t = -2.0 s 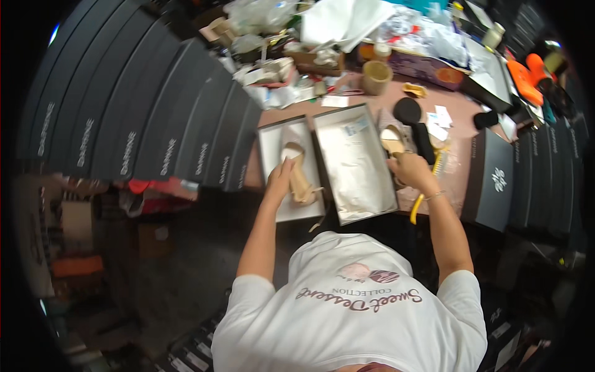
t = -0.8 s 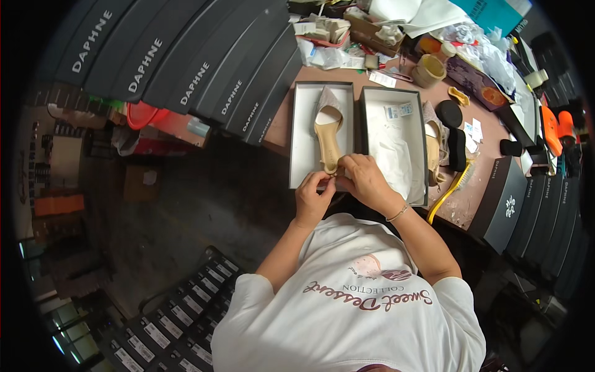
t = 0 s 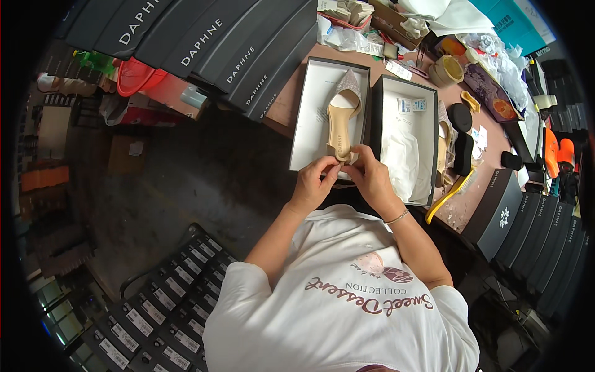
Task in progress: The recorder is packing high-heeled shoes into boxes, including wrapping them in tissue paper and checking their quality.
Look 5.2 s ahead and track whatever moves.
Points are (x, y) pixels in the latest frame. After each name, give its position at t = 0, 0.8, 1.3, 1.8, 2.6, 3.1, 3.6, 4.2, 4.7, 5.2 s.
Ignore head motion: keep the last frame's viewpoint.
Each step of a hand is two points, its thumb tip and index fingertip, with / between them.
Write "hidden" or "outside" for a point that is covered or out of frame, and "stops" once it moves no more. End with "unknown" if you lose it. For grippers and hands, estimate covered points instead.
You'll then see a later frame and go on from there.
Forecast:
beige glitter high-heeled shoe: (342, 118) (337, 121) (334, 119) (362, 117) (324, 117) (351, 130) (371, 156) (365, 196) (365, 176) (369, 165)
beige glitter high-heeled shoe: (444, 142) (444, 142) (444, 142) (439, 142) (431, 140) (460, 140) (420, 158) (408, 145) stops
small yellowish wiping cloth: (470, 101) (470, 101) (470, 101) (470, 101) (470, 101) (470, 101) (470, 101) (470, 101) (468, 100) (477, 77)
left hand: (336, 167)/(335, 162) (302, 137)/(306, 139) (298, 140)/(292, 128) (351, 135)/(352, 121) (322, 144)/(320, 112) (362, 158)/(366, 146) (377, 183)/(385, 169) (359, 150)/(379, 163) (358, 134)/(383, 150) (358, 129)/(379, 143)
right hand: (347, 170)/(351, 158) (376, 180)/(373, 173) (426, 182)/(433, 164) (433, 188)/(444, 176) (428, 158)/(433, 149) (453, 168)/(449, 152) (420, 188)/(406, 182) (398, 168)/(402, 138) (476, 105)/(476, 100) (487, 74)/(481, 69)

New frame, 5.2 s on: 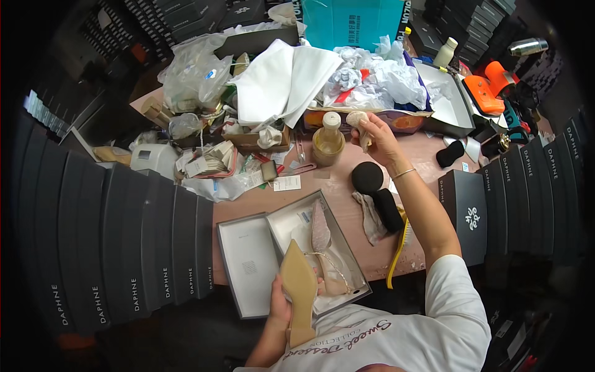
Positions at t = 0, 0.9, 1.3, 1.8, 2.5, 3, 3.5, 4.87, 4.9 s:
beige glitter high-heeled shoe: (300, 290) (296, 303) (293, 315) (293, 310) (295, 304) (305, 316) (301, 330) (303, 322) (306, 324)
small yellowish wiping cloth: (359, 124) (395, 116) (404, 178) (403, 175) hidden hidden hidden hidden hidden
clear plastic bottle with white cap: (329, 131) (359, 130) (405, 136) (410, 137) (333, 130) stops
left hand: (273, 272)/(302, 263) (271, 287)/(299, 277) (267, 295)/(299, 287) (262, 291)/(293, 280) (265, 290)/(296, 279) (284, 306)/(311, 295) (276, 311)/(300, 299) stops
right hand: (362, 119)/(355, 117) (389, 122)/(396, 108) (419, 172)/(410, 168) (415, 166)/(406, 161) (340, 153)/(338, 143) (311, 313)/(312, 309) (302, 309)/(301, 304) (303, 330)/(305, 326) (300, 327)/(301, 322)

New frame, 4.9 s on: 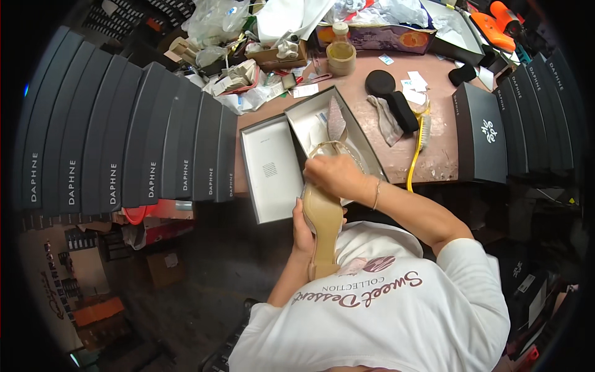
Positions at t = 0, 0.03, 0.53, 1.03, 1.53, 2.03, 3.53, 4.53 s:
beige glitter high-heeled shoe: (324, 221) (326, 225) (326, 225) (326, 221) (330, 223) (339, 221) (327, 226) (318, 237)
left hand: (294, 202)/(324, 195) (292, 204)/(322, 196) (294, 202)/(325, 196) (297, 200)/(328, 194) (298, 201)/(330, 195) (306, 199)/(331, 191) (294, 214)/(323, 203) (286, 214)/(320, 204)
right hand: (321, 224)/(323, 220) (318, 221)/(320, 216) (314, 196)/(315, 189) (332, 212)/(334, 206) (324, 203)/(329, 199) (326, 192)/(321, 187) (311, 205)/(312, 201) (305, 212)/(305, 204)

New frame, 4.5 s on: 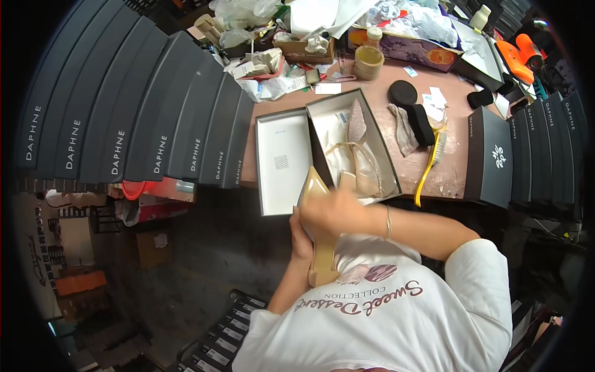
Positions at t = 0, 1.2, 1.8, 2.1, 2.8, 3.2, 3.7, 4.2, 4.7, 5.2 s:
beige glitter high-heeled shoe: (320, 234) (318, 217) (281, 151) stops
beige glitter high-heeled shoe: (357, 149) (357, 149) (352, 146) (340, 146) (347, 224) (337, 210) (336, 228) (330, 224) stops
small yellowish wiping cloth: hidden hidden hidden hidden (348, 148) (336, 120) (345, 175) hidden hidden hidden
left hand: (293, 206)/(328, 201) (290, 191)/(324, 188) (326, 145)/(317, 131) (346, 148)/(313, 134) (346, 190)/(345, 176) (347, 184)/(342, 159) (325, 196)/(350, 193) (316, 196)/(343, 194) (310, 197)/(339, 192) (312, 197)/(342, 189)
right hand: (314, 207)/(315, 198) (334, 161)/(337, 158) (365, 175)/(372, 171) (370, 198)/(378, 192) (354, 132)/(349, 140) (347, 111)/(341, 116) (345, 195)/(348, 188) (332, 212)/(332, 202) (328, 204)/(331, 199) (341, 228)/(345, 223)

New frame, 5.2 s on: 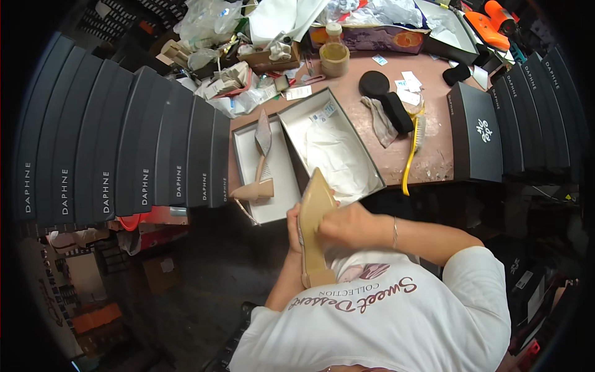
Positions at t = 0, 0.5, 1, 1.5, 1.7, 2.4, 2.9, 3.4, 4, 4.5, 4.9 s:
beige glitter high-heeled shoe: (315, 226) (314, 227) (313, 229) (319, 228) (312, 226) (311, 229) (313, 221) (297, 180) (324, 158) (332, 152) (335, 169)
left hand: (294, 205)/(324, 192) (291, 201)/(320, 188) (291, 201)/(318, 188) (296, 202)/(327, 189) (291, 203)/(323, 189) (291, 202)/(320, 191) (287, 199)/(320, 183) (287, 145)/(280, 137) (324, 144)/(295, 127) (347, 164)/(342, 151) (345, 160)/(341, 150)
right hand: (327, 232)/(330, 225) (308, 217)/(307, 209) (312, 213)/(312, 206) (325, 209)/(328, 204) (323, 216)/(326, 209) (308, 210)/(308, 201) (337, 140)/(343, 138) (327, 213)/(318, 195) (341, 151)/(325, 155) (373, 79)/(371, 62) (339, 19)/(345, 10)

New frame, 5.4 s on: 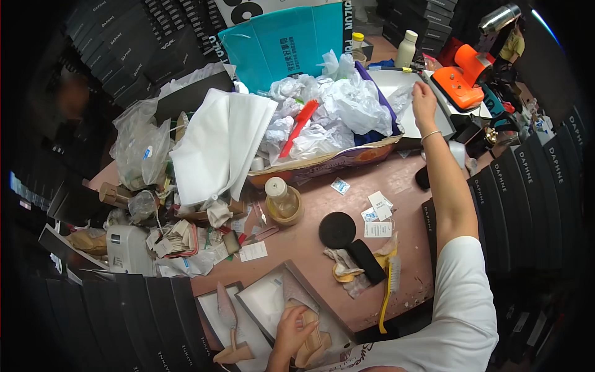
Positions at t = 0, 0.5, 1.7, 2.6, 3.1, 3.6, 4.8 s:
beige glitter high-heeled shoe: (303, 318) (305, 321) (310, 337) stops
crumpled white tissue sheet: (404, 99) (369, 103) (321, 277) (304, 265) (327, 277) (330, 278) (316, 256)
left hand: (317, 323)/(306, 309) (310, 325)/(293, 307) (300, 293)/(302, 277) (305, 273)/(310, 262) (324, 288)/(320, 278) (325, 291)/(321, 281) (306, 242)/(301, 235)
right hand: (410, 82)/(410, 79) (375, 116)/(369, 108) (382, 138)/(393, 102) (384, 201)/(377, 186) (356, 145)/(365, 143) (349, 140)/(352, 137) (336, 149)/(337, 142)

